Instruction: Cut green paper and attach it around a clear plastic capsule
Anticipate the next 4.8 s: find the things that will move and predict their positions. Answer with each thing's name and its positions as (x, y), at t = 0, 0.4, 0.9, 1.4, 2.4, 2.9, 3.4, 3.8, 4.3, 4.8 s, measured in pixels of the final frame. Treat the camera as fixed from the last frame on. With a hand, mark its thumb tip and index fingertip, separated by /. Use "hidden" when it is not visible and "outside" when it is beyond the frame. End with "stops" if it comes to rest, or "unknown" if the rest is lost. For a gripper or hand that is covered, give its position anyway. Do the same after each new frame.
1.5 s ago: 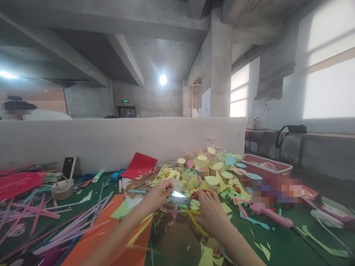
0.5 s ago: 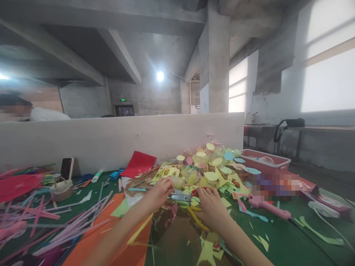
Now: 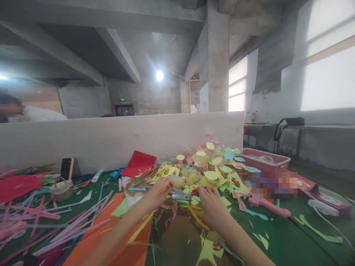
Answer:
scissors with red and yellow handles: (189, 198) (189, 199) (191, 193) (195, 188) (194, 199) (192, 205) stops
green paper piece: hidden hidden hidden hidden (169, 184) (167, 182) (181, 187) (185, 187) (186, 190) (188, 189)
left hand: (172, 187)/(172, 191) (171, 185)/(172, 188) (164, 184)/(166, 186) (172, 193)/(174, 190) (163, 185)/(165, 182) (164, 181)/(164, 187) (177, 184)/(176, 193) (185, 189)/(180, 201) (188, 197)/(179, 203) (185, 195)/(182, 205)
right hand: (193, 206)/(197, 198) (192, 207)/(196, 198) (194, 201)/(199, 193) (196, 195)/(203, 193) (199, 208)/(203, 204) (199, 214)/(200, 205) (188, 201)/(188, 190) (187, 202)/(189, 193) (191, 201)/(190, 194) (191, 200)/(192, 194)

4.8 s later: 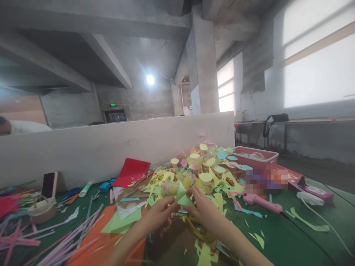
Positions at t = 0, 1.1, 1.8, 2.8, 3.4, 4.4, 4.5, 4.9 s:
green paper piece: (183, 195) (185, 196) (186, 196) (189, 193) stops
left hand: (179, 202)/(178, 212) (179, 203)/(180, 208) (163, 197)/(162, 187) (164, 195)/(161, 199) (165, 194)/(161, 197) (163, 187)/(162, 187) stops
right hand: (186, 206)/(187, 200) (189, 192)/(187, 193) (190, 196)/(187, 192) unknown

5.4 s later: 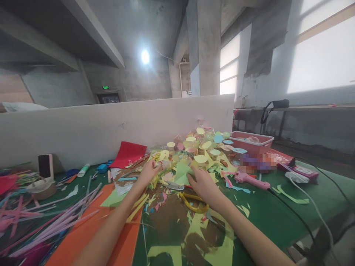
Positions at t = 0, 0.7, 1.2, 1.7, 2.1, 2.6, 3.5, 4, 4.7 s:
green paper piece: (183, 173) (178, 206) stops
clear plastic capsule: hidden (156, 151) (159, 151) (163, 157) (169, 163) (167, 181) (170, 183) stops
pink hot glue gun: (250, 180) (250, 180) (250, 180) (246, 174) (243, 169) (234, 156) (193, 174) stops
left hand: (159, 165)/(155, 167) (159, 152)/(161, 152) (163, 152)/(160, 144) (170, 156)/(163, 151) (175, 166)/(169, 158) (171, 184)/(165, 176) (171, 187)/(166, 179) (171, 189)/(168, 182) (171, 189)/(169, 183)
right hand: (189, 174)/(188, 176) (195, 166)/(197, 171) (249, 171)/(249, 169) (253, 180)/(252, 178) (250, 178)/(249, 171) (230, 166)/(234, 172) (188, 181)/(196, 187) stops

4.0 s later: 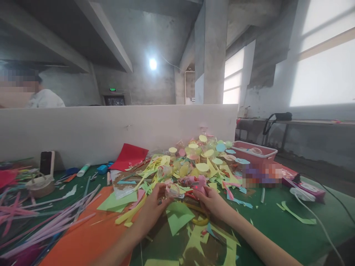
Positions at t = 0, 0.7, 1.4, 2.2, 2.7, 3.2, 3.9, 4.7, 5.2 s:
clear plastic capsule: (172, 191) (172, 192) (168, 187) (168, 188) (165, 185) (166, 185) (166, 186) (169, 189) (170, 190)
left hand: (172, 196)/(169, 189) (172, 197)/(170, 190) (168, 191)/(165, 186) (169, 192)/(166, 186) (166, 188)/(161, 184) (167, 188)/(162, 184) (167, 188)/(163, 184) (170, 194)/(168, 186) (170, 195)/(168, 187)

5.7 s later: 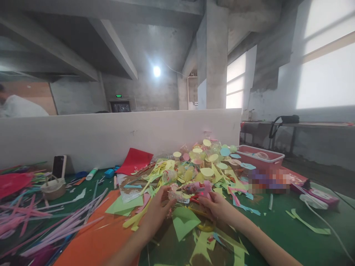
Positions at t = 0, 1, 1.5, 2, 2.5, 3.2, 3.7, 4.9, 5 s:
green paper piece: (184, 222) (184, 222) (184, 222) (184, 222) (184, 222) (184, 222) (184, 222) (180, 188) (180, 187)
pink hot glue gun: (201, 188) (203, 186) (202, 186) (202, 186) (208, 181) (252, 194) (248, 199) (254, 205) (254, 205)
right hand: (196, 196)/(203, 206) (197, 193)/(204, 204) (196, 193)/(203, 204) (197, 193)/(204, 203) (201, 188)/(207, 200) (257, 201)/(257, 197) (250, 199)/(252, 196) (187, 187)/(188, 189) (185, 187)/(187, 190)

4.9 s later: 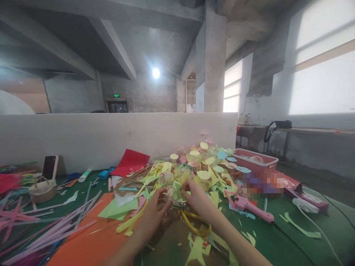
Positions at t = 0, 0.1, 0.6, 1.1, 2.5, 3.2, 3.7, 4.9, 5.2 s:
green paper piece: (177, 191) (177, 190) (174, 191) (172, 190) (170, 191) (173, 196) (174, 198) stops
right hand: (184, 190)/(185, 192) (182, 190)/(184, 193) (176, 191)/(178, 197) (174, 195)/(176, 200) (172, 204)/(170, 200) (176, 190)/(171, 186) (175, 191)/(168, 189) unknown

